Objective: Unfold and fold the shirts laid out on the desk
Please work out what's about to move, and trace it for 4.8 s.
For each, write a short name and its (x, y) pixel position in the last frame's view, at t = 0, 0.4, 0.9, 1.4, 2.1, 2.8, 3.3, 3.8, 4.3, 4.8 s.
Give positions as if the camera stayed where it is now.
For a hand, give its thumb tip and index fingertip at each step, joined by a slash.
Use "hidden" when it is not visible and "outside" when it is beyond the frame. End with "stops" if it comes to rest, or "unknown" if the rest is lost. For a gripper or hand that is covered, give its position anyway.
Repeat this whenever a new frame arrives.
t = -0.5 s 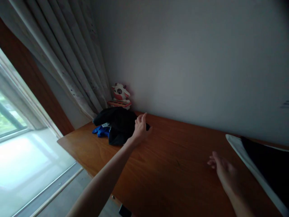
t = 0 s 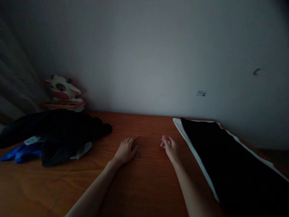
black garment with white tag: (233, 166) (233, 166) (233, 166) (228, 151) (198, 157) (133, 141) (134, 147) (90, 155) (44, 164) (26, 159)
left hand: (136, 146)/(137, 137) (137, 144)/(136, 138) (137, 144)/(137, 140) (137, 144)/(137, 139) (136, 139)/(133, 132) unknown
right hand: (163, 136)/(162, 141) (202, 143)/(203, 140) (223, 153)/(226, 148) (216, 129)/(220, 127) (186, 141)/(196, 142) (152, 128)/(153, 126) (160, 134)/(159, 134) (157, 138)/(159, 137) (152, 142)/(153, 140) (152, 141)/(152, 140)

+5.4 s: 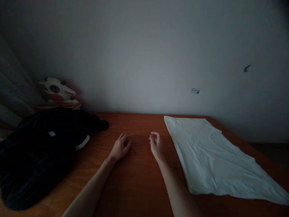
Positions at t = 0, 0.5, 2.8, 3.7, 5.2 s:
white printed T-shirt: (212, 160) (212, 160) (132, 159) (104, 144) (35, 141)
left hand: (131, 140)/(132, 138) (131, 139)/(130, 138) (131, 138)/(131, 140) (119, 147)/(119, 131) (111, 137)/(115, 133)
right hand: (151, 135)/(151, 134) (190, 133)/(191, 132) (146, 136)/(147, 136) (151, 135)/(152, 136) (153, 134)/(155, 135)

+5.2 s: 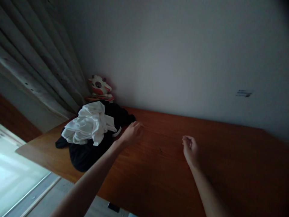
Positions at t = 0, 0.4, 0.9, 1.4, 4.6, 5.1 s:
white printed T-shirt: (88, 125) (88, 125) (88, 125) (88, 125) (112, 121) (165, 147)
left hand: (141, 131)/(145, 128) (160, 141)/(161, 136) (161, 141)/(161, 136) (161, 141)/(161, 136) (131, 103)/(130, 104) (168, 155)/(167, 140)
right hand: (184, 137)/(184, 138) (175, 142)/(178, 136) (176, 143)/(178, 138) (175, 144)/(177, 136) (175, 145)/(181, 140) (185, 138)/(187, 133)

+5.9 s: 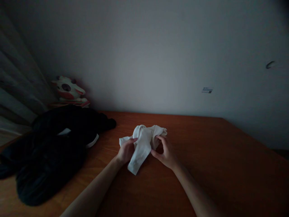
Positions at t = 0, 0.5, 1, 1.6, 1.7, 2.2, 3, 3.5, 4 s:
white printed T-shirt: (144, 142) (154, 142) (147, 141) (152, 135) (148, 133) (148, 142) (147, 152) (155, 181) (149, 137)
left hand: (136, 139)/(142, 138) (141, 138)/(141, 140) (133, 137)/(130, 133) (132, 132)/(133, 135) (121, 126)/(124, 128) (134, 136)/(124, 127) (124, 129)/(125, 128) (129, 148)/(130, 146) (123, 129)/(121, 127)
right hand: (153, 149)/(156, 138) (169, 137)/(168, 133) (163, 139)/(168, 133) (179, 132)/(177, 135) (186, 131)/(184, 134) (161, 144)/(166, 133) (171, 135)/(169, 137) (174, 154)/(171, 153) (174, 134)/(174, 131)

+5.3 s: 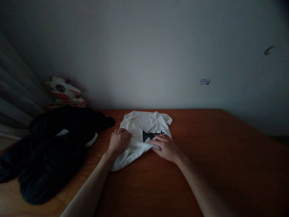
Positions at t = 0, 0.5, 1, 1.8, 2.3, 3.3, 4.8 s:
white printed T-shirt: (142, 134) (149, 137) (149, 136) (150, 132) (144, 142) (149, 139) (145, 133)
left hand: (132, 135)/(132, 135) (132, 132)/(133, 138) (136, 138)/(133, 148) (129, 134)/(129, 133) (122, 125)/(122, 135) (143, 154)/(144, 146) (126, 126)/(125, 132)
right hand: (152, 149)/(150, 145) (174, 129)/(172, 133) unknown

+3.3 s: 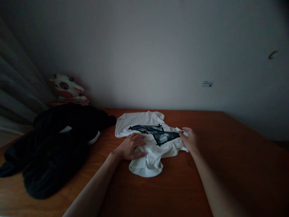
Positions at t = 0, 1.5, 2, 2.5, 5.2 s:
white printed T-shirt: (150, 139) (147, 133) (145, 129) (145, 130) (154, 136)
left hand: (144, 153)/(146, 145) (128, 125)/(127, 131) (135, 146)/(134, 136) (140, 133)/(142, 137) (143, 141)/(140, 139)
right hand: (178, 130)/(182, 129) (161, 144)/(166, 143) (167, 130)/(166, 135) (164, 134)/(158, 131) unknown

